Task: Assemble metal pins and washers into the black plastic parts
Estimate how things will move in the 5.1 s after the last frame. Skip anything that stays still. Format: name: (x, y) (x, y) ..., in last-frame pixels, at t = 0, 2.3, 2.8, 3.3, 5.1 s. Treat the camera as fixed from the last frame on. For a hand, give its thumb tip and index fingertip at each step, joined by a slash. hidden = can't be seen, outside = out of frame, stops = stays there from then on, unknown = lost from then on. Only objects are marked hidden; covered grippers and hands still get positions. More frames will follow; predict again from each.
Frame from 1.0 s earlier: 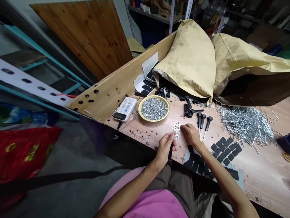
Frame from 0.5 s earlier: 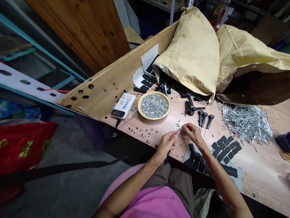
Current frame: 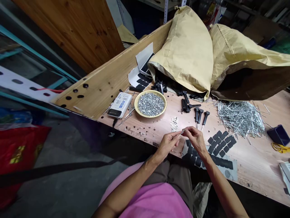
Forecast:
right hand: (184, 129)/(183, 132) outside outside/(225, 215) (223, 207)/(213, 196) (217, 215)/(212, 208)

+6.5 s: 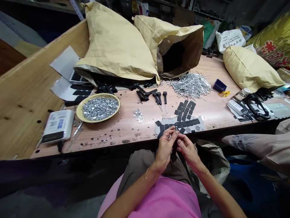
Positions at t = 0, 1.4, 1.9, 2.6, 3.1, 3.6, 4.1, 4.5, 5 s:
black plastic part with metal pin: (174, 148) (209, 111) (206, 117) (212, 118) (179, 129) (187, 135) (184, 136) (184, 134) (185, 132)
left hand: (179, 133)/(178, 133) (151, 131)/(146, 128) (152, 130)/(147, 127) (153, 129)/(148, 126) (179, 118)/(182, 121) unknown
right hand: (177, 141)/(175, 137) (193, 110)/(193, 113) (190, 117)/(190, 121) (197, 116)/(196, 119) (180, 124)/(178, 125) (187, 131)/(185, 132) (186, 133)/(184, 133) (186, 132)/(183, 132) (186, 128)/(185, 132)

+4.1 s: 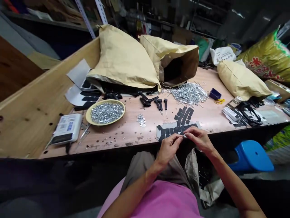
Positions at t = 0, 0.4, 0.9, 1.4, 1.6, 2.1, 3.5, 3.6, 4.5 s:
left hand: (184, 136)/(185, 139) (185, 134)/(185, 138) (183, 135)/(187, 135) (181, 134)/(184, 134) (181, 133)/(183, 134) (182, 136)/(185, 136) (183, 135)/(182, 132) (178, 133)/(176, 128) (153, 131)/(149, 123)
right hand: (186, 134)/(184, 134) (186, 133)/(183, 134) (185, 130)/(185, 134) (183, 128)/(183, 132) (184, 127)/(182, 129) (183, 130)/(183, 134) (194, 133)/(192, 134) (200, 131)/(198, 132) (196, 131)/(195, 135)

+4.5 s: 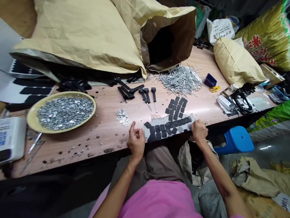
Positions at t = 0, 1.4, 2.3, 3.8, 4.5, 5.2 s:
black plastic part with metal pin: (154, 95) (154, 95) (136, 134) (140, 131) (138, 139) (133, 152)
left hand: (139, 131)/(133, 122) (139, 129)/(134, 121) (127, 136)/(134, 130) (136, 129)/(142, 124) (139, 135)/(144, 129) (133, 125)/(138, 120)
right hand: (190, 126)/(189, 130) (181, 122)/(181, 122) (137, 119)/(139, 124) (140, 124)/(141, 120) (140, 131)/(138, 133) (131, 118)/(138, 113)

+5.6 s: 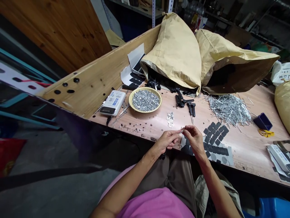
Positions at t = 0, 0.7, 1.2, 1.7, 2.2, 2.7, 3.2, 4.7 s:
black plastic part with metal pin: (163, 154) (165, 157) (163, 157) (180, 143) (182, 143) (183, 145) (168, 162) (170, 169)
left hand: (183, 134)/(184, 130) (185, 135)/(185, 130) (185, 142)/(187, 139) (186, 144)/(188, 143) (187, 143)/(190, 142) (189, 144)/(191, 145) (189, 147)/(191, 151) (191, 154)/(192, 158)
right hand: (183, 130)/(186, 128) (186, 133)/(187, 131) (188, 138)/(185, 137) (190, 142)/(187, 141) (192, 141)/(190, 141) (193, 144)/(190, 143) (195, 148)/(190, 148) (196, 151)/(190, 150)

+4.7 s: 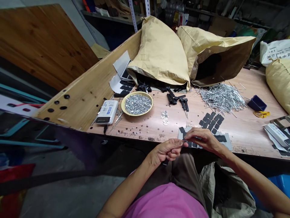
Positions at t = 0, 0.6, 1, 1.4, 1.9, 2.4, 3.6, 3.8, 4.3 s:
black plastic part with metal pin: (166, 161) (179, 140) (179, 139) (170, 160) (181, 145) (190, 145) (168, 132) (170, 131) (176, 139)
left hand: (184, 144)/(187, 148) (186, 139)/(189, 141) (185, 139)/(187, 138) (188, 142)/(192, 145) (189, 142)/(192, 145) (201, 147)/(201, 145) (191, 126)/(195, 125) (190, 124)/(194, 123) (196, 125)/(198, 133)
right hand: (188, 140)/(184, 140) (189, 138)/(187, 139) (189, 138)/(187, 138) (192, 141)/(189, 142) (193, 143)/(191, 143) (204, 146)/(198, 144) (198, 121)/(195, 125) (198, 118)/(193, 123) (202, 124)/(195, 125)

